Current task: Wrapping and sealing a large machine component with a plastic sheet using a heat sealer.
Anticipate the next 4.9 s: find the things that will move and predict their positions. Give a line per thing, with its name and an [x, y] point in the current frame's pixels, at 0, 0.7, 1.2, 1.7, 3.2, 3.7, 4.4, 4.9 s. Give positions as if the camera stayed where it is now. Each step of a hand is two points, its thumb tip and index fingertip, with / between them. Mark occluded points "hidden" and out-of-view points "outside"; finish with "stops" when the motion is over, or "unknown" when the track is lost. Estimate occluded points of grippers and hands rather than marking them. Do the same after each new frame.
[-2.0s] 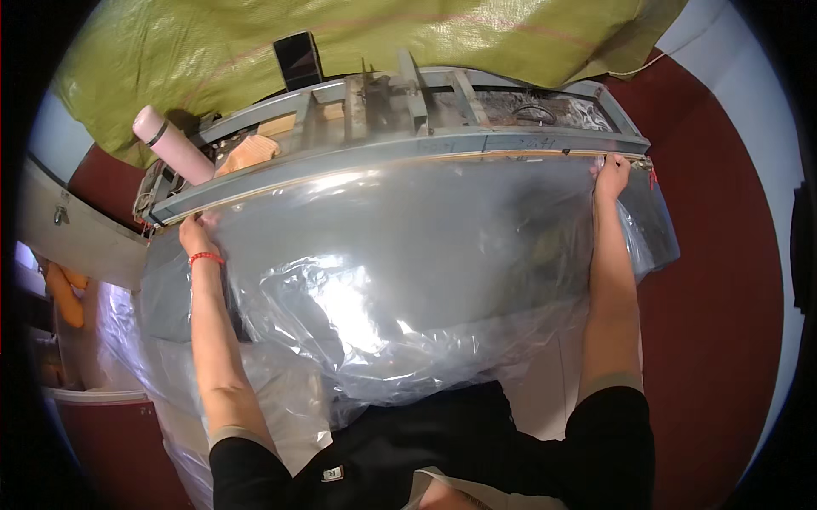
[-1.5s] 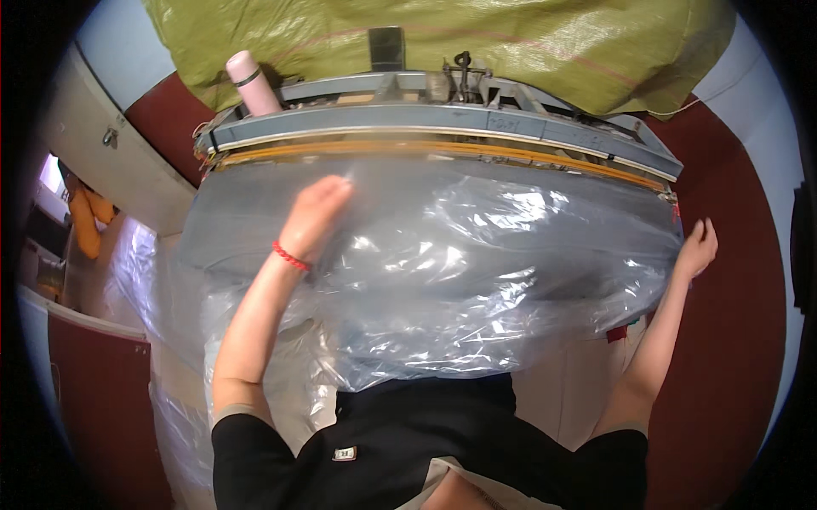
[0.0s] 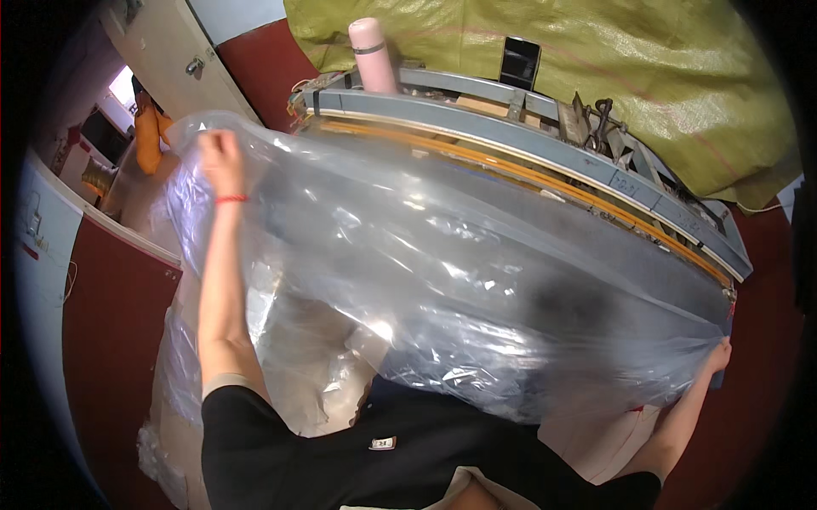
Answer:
large clear plastic sheet: [440, 274] [581, 318] [587, 310] [570, 321] [499, 302] [545, 298] [552, 279] [547, 284]
left hand: [244, 146]/[233, 137] [491, 179]/[490, 181] [675, 377]/[672, 367] [538, 431]/[549, 433] [395, 187]/[389, 184] [371, 146]/[375, 158] [359, 127]/[357, 135] [366, 136]/[364, 137]
right hand: [727, 336]/[724, 340] [723, 326]/[719, 328] [722, 323]/[716, 327] [721, 326]/[718, 325] [738, 355]/[734, 349] [743, 330]/[735, 329] [722, 276]/[719, 281] [731, 290]/[727, 292]

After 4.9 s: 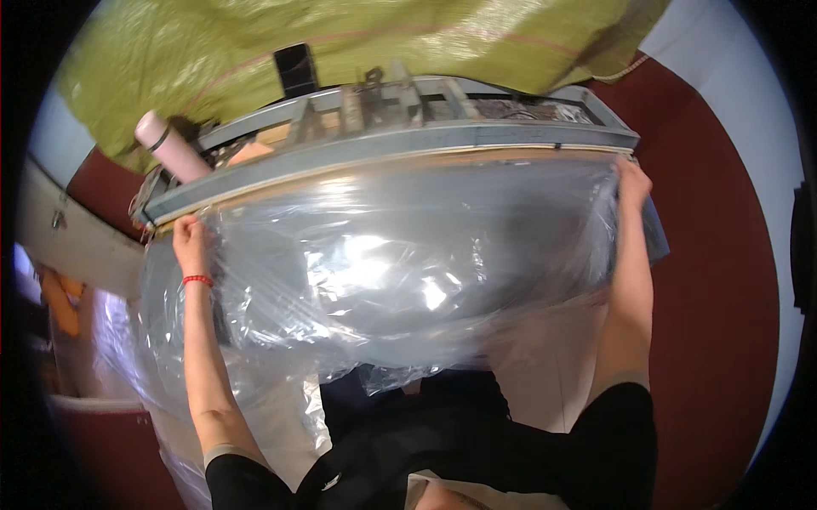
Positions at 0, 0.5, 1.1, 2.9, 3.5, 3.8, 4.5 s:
large clear plastic sheet: [408, 268] [333, 323] [386, 305] [406, 308] [393, 272] [398, 271] [399, 292]
left hand: [195, 220]/[194, 221] [201, 280]/[197, 278] [223, 373]/[214, 359] [285, 248]/[274, 232] [221, 204]/[223, 207] [224, 201]/[223, 205] [250, 263]/[238, 262]
right hand: [627, 162]/[624, 165] [376, 222]/[372, 184] [560, 210]/[562, 213] [601, 234]/[601, 240] [543, 153]/[543, 158] [539, 149]/[545, 156] [571, 211]/[572, 216]

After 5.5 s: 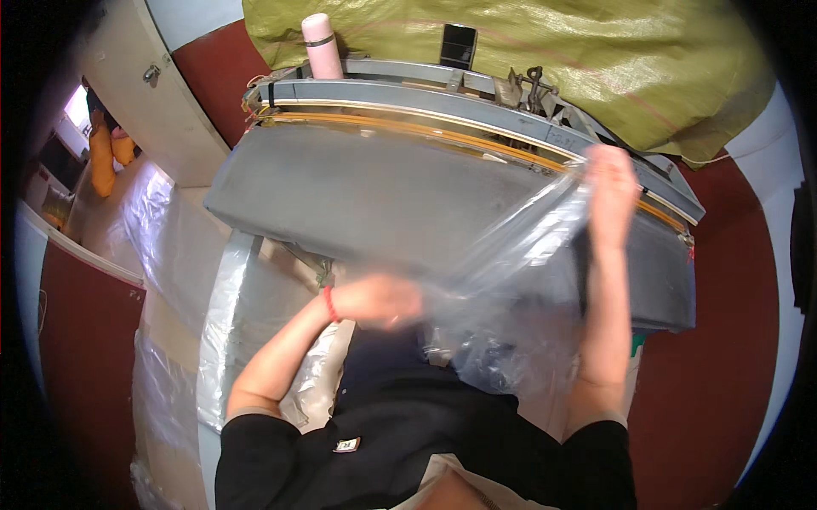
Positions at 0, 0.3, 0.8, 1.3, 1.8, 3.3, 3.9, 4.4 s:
large clear plastic sheet: [498, 293] [414, 272] [404, 245] [407, 254] [355, 255] [232, 259] [456, 282] [523, 276]
left hand: [408, 309]/[411, 312] [191, 228]/[193, 225] [259, 170]/[245, 154] [193, 184]/[193, 176] [180, 317]/[182, 313] [91, 397]/[84, 390] [347, 229]/[349, 166] [561, 218]/[556, 217]
right hand: [602, 157]/[590, 157] [672, 233]/[667, 237] [681, 267]/[682, 275] [700, 252]/[703, 263] [633, 177]/[633, 176] [576, 90]/[573, 58] [577, 216]/[577, 196] [627, 297]/[635, 273]

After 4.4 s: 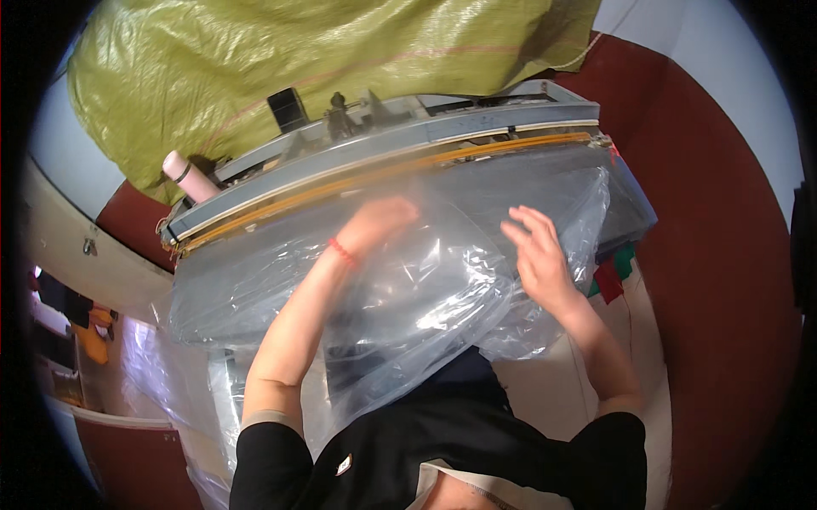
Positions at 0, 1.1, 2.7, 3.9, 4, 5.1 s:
large clear plastic sheet: [408, 287] [455, 275] [390, 268] [353, 314] [358, 319] [424, 291]
left hand: [416, 215]/[414, 217] [327, 296]/[323, 297] [229, 225]/[233, 229] [249, 302]/[238, 287] [258, 308]/[246, 287] [282, 245]/[283, 220]
right hand: [521, 252]/[507, 227] [594, 176]/[602, 179] [557, 133]/[558, 139] [499, 179]/[506, 182] [529, 177]/[535, 181] [583, 181]/[587, 181]

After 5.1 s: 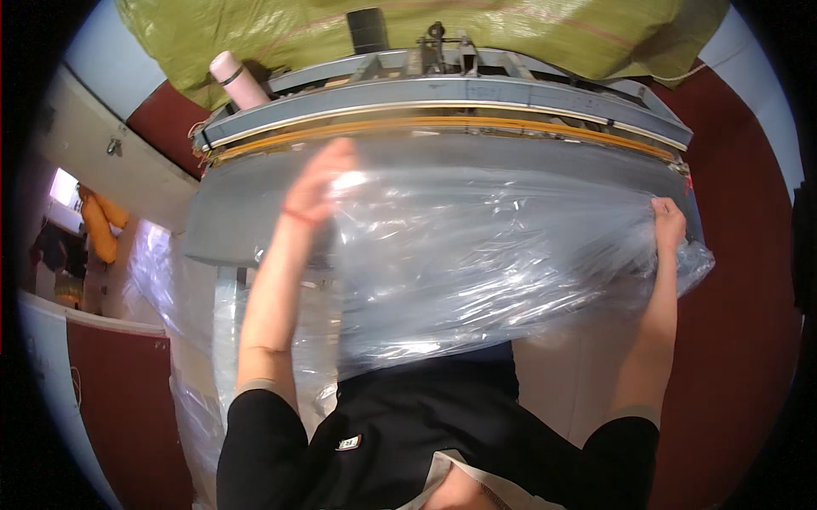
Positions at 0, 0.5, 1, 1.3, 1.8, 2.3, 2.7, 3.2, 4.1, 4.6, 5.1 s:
large clear plastic sheet: [479, 261] [406, 269] [395, 269] [396, 269] [396, 268] [394, 267] [398, 271] [423, 245] [439, 232] [449, 256] [369, 307]
left hand: [335, 173]/[341, 145] [295, 278]/[284, 232] [284, 247]/[271, 214] [266, 231]/[271, 213] [253, 209]/[255, 198] [260, 197]/[264, 202] [263, 202]/[258, 205] [243, 174]/[246, 176] [236, 155]/[237, 154] [242, 259]/[241, 255] [276, 329]/[279, 328]
right hand: [657, 200]/[660, 202] [661, 199]/[663, 200] [662, 199]/[665, 202] [662, 199]/[664, 202] [662, 199]/[665, 202] [663, 199]/[666, 201] [664, 199]/[666, 202] [672, 175]/[669, 173] [653, 151]/[654, 152] [698, 271]/[697, 272] [620, 121]/[618, 111]

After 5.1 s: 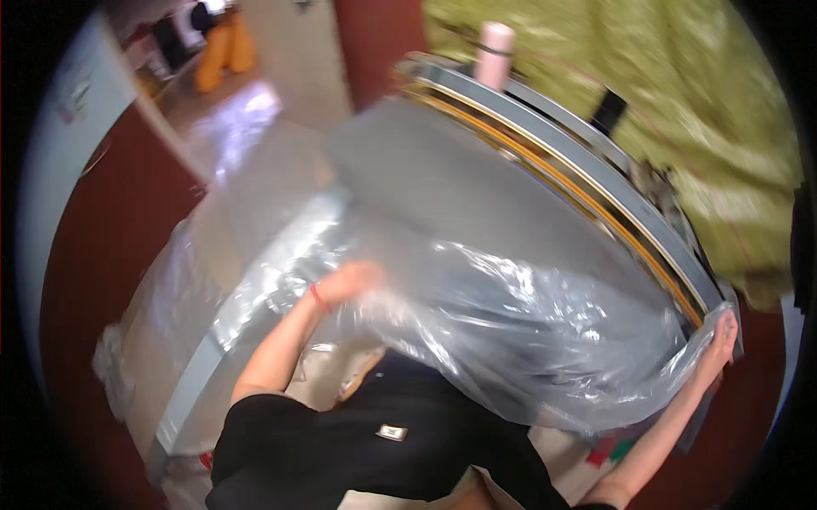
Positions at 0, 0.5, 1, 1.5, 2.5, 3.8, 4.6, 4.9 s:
large clear plastic sheet: [498, 331] [496, 286] [557, 311] [550, 303] [452, 324] [543, 290] [593, 352] [595, 355]
left hand: [369, 281]/[372, 282] [385, 197]/[388, 172] [562, 246]/[557, 239] [569, 241]/[564, 234] [402, 343]/[403, 338] [415, 112]/[405, 104] [621, 456]/[637, 431] [606, 461]/[608, 460]
right hand: [722, 321]/[723, 313] [601, 241]/[594, 230] [612, 260]/[609, 249] [598, 251]/[596, 249] [695, 390]/[697, 381] [701, 400]/[702, 402] [703, 396]/[693, 404] [705, 398]/[694, 405]

